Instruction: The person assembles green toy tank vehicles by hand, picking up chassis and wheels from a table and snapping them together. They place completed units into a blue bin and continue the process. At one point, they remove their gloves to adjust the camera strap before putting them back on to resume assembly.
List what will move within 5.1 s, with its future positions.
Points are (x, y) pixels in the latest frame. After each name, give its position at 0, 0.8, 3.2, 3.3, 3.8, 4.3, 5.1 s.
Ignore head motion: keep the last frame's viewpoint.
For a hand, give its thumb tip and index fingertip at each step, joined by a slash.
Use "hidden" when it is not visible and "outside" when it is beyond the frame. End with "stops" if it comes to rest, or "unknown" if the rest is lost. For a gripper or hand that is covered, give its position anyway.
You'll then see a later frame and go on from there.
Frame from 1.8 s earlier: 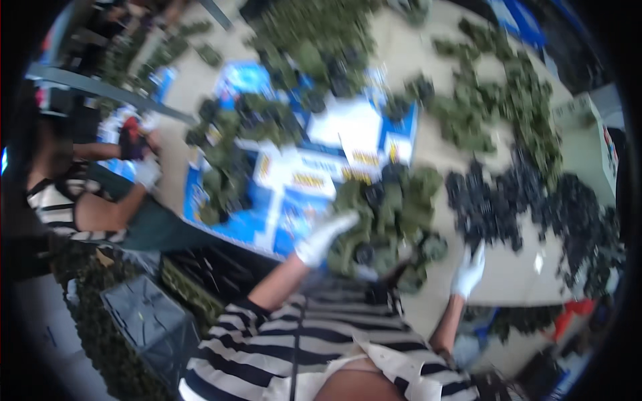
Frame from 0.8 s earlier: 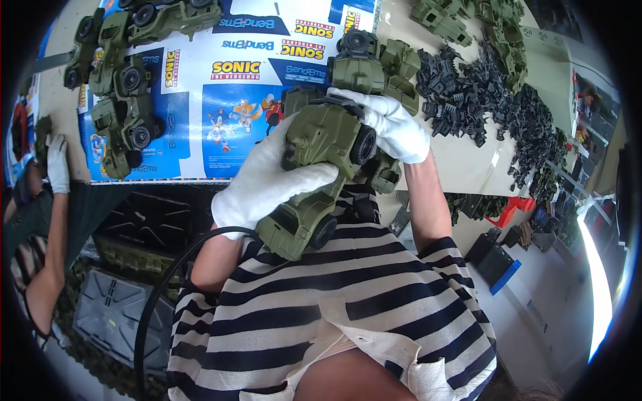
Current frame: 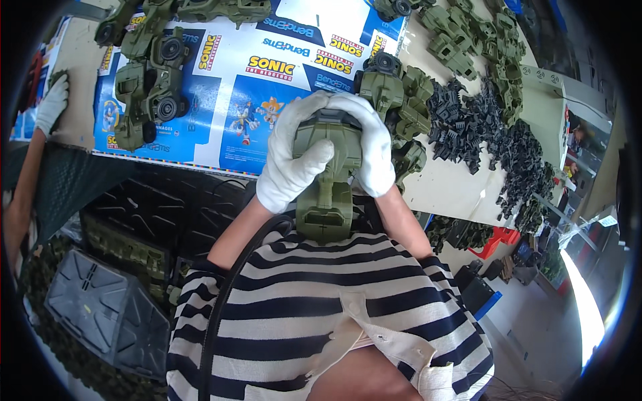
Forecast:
green toy jeep: (327, 172) (323, 149) (326, 140) stops
green toy jeep: hidden hidden (209, 80) (214, 78) outside (289, 141) (299, 132)
black plastic grille part: hidden hidden (463, 89) (463, 89) (440, 65) (369, 74) (378, 67)
left hand: (335, 148)/(320, 103) (187, 66)/(156, 60) (222, 65)/(215, 53) (227, 59)/(227, 45) unknown
right hand: (347, 126)/(333, 105) (309, 106)/(312, 90) (460, 93)/(463, 89) (461, 92)/(463, 83) (450, 80)/(453, 55) (369, 100)/(382, 52) (384, 89)/(379, 51)

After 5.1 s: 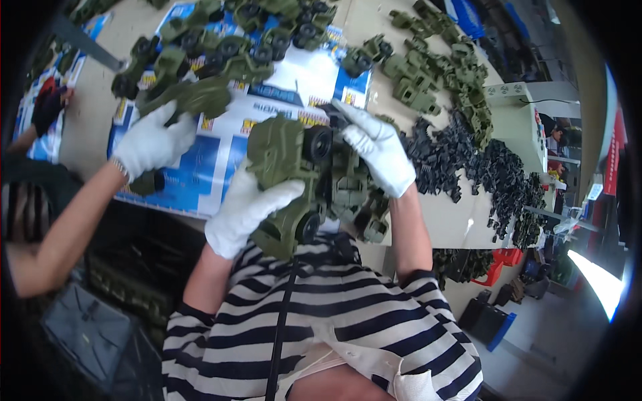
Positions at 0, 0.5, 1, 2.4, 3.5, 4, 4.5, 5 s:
green toy jeep: (286, 180) (292, 190) (292, 189) (254, 189) (245, 153) stops
green toy jeep: (147, 178) (147, 178) (147, 178) (147, 178) (182, 149) (178, 150) (273, 181) (283, 186)
black plastic grille part: (336, 115) (303, 125) (303, 124) hidden hidden hidden hidden hidden
left hand: (298, 191)/(296, 159) (307, 197)/(296, 159) (307, 194)/(301, 164) (234, 151)/(232, 136) (167, 140)/(147, 142) (186, 134)/(167, 118) (289, 171)/(272, 126) (299, 172)/(289, 131)
right hand: (342, 131)/(336, 103) (324, 137)/(301, 118) (318, 127)/(300, 113) (266, 156)/(277, 132) (400, 141)/(400, 129) (417, 100)/(417, 85) (325, 121)/(312, 108) (326, 122)/(309, 114)

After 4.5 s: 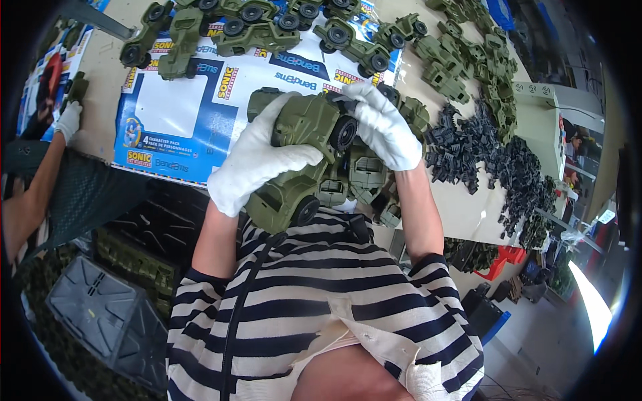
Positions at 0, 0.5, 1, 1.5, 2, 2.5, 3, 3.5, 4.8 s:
green toy jeep: (296, 160) (306, 167) (315, 174) (328, 192) (326, 198) (359, 144) (359, 144) (359, 144) hidden
green toy jeep: (353, 45) (353, 45) (353, 45) (353, 45) (353, 45) (346, 45) (317, 62) (333, 83) (362, 197)
black plastic grille part: (345, 103) (345, 102) (343, 111) (339, 140) (340, 151) hidden hidden hidden hidden
black plastic grille part: hidden hidden hidden hidden hidden hidden (425, 132) (449, 135) (404, 156)
left hand: (316, 153)/(300, 101) (329, 157)/(319, 109) (336, 171)/(321, 112) (344, 194)/(329, 127) (336, 161)/(330, 141) (337, 20)/(301, 33) (301, 70)/(290, 67) (307, 77)/(346, 64) (374, 210)/(375, 150)
right hand: (360, 104)/(346, 88) (360, 104)/(342, 93) (363, 126)/(347, 111) (338, 159)/(341, 130) (345, 159)/(344, 142) (418, 149)/(428, 140) (422, 135)/(433, 131) (444, 133)/(450, 131) (421, 167)/(402, 139)

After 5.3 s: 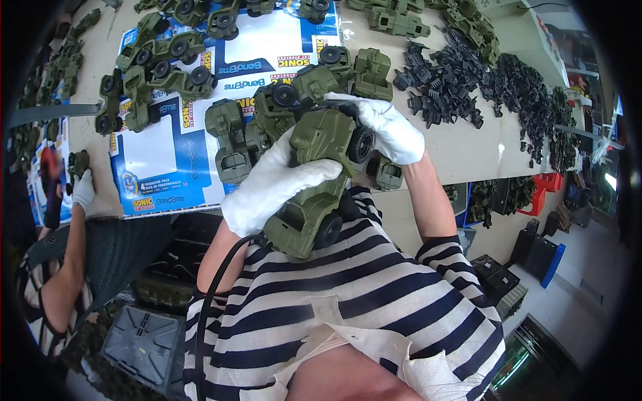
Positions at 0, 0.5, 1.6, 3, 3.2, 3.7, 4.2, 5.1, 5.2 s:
green toy jeep: (317, 180) (328, 172) (291, 170) hidden hidden hidden hidden hidden hidden
black plastic grille part: (343, 108) (328, 119) (285, 94) hidden hidden hidden hidden hidden hidden
stack of green toy jeeps: hidden hidden hidden (290, 140) (300, 145) (433, 187) (468, 216) (464, 191) (464, 191)
left hand: (336, 169)/(329, 132) (354, 195)/(305, 111) (275, 144)/(281, 127) (253, 147)/(254, 133) (246, 158)/(254, 149) (385, 194)/(385, 182) (467, 211)/(467, 206) (437, 224)/(435, 217) (445, 224)/(440, 217)
right hand: (362, 106)/(328, 101) (355, 106)/(323, 111) (359, 78)/(392, 62) (311, 164)/(333, 105) (310, 181)/(344, 108) (412, 229)/(456, 184) (462, 225)/(461, 217) (442, 206)/(435, 204) (451, 203)/(444, 200)

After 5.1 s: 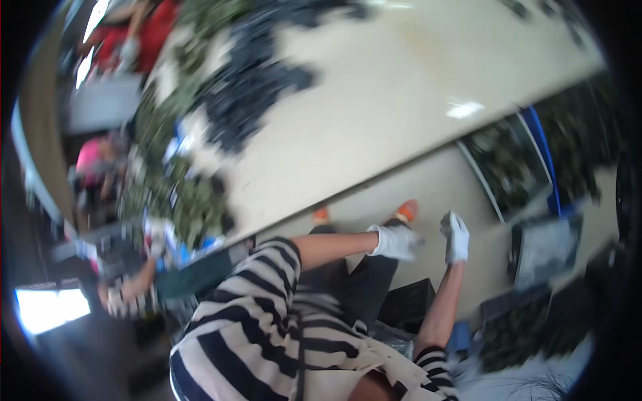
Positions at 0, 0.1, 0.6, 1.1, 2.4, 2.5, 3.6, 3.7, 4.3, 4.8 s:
stack of green toy jeeps: hidden hidden hidden hidden (226, 221) (225, 220) (231, 206) (263, 204) (508, 198) (510, 188)
green toy jeep: hidden hidden (180, 178) (154, 206) hidden hidden hidden hidden hidden hidden
left hand: (411, 257)/(419, 243) (357, 270)/(366, 256) (190, 193)/(181, 189) (159, 211)/(162, 201) (198, 248)/(205, 238) (198, 248)/(205, 237) (186, 235)/(194, 217) (202, 232)/(213, 212) (496, 199)/(498, 189) (500, 177)/(488, 155)
right hand: (449, 216)/(446, 213) (394, 225)/(389, 221) (227, 210)/(248, 194) (228, 207)/(239, 196) (209, 221)/(216, 211) (209, 222)/(214, 211) (224, 236)/(228, 228) (260, 251)/(263, 240) (521, 243)/(522, 227) (519, 212)/(517, 215)

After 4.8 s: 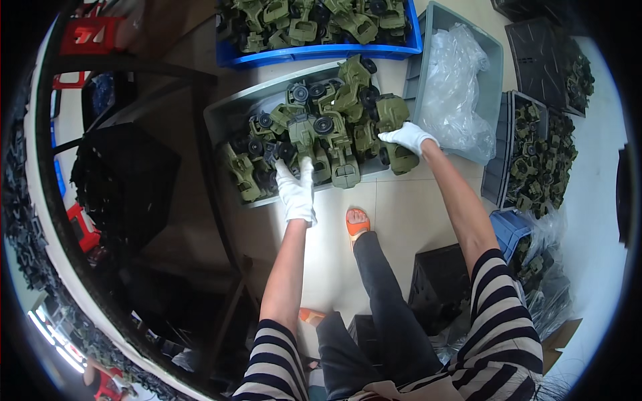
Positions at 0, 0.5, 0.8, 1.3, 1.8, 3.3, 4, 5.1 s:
stack of green toy jeeps: (346, 125) (312, 133) (315, 130) (315, 130) hidden hidden hidden hidden
green toy jeep: hidden hidden hidden hidden hidden (207, 385) (209, 389) outside
left hand: (308, 162)/(279, 161) (327, 268)/(317, 261) (330, 318)/(322, 309) outside/(288, 394) outside outside outside outside
right hand: (378, 136)/(385, 133) (296, 129)/(304, 109) (272, 130)/(272, 107) (296, 386)/(300, 372) outside/(203, 396) (207, 391)/(208, 382) (211, 396)/(209, 383) outside/(208, 391)

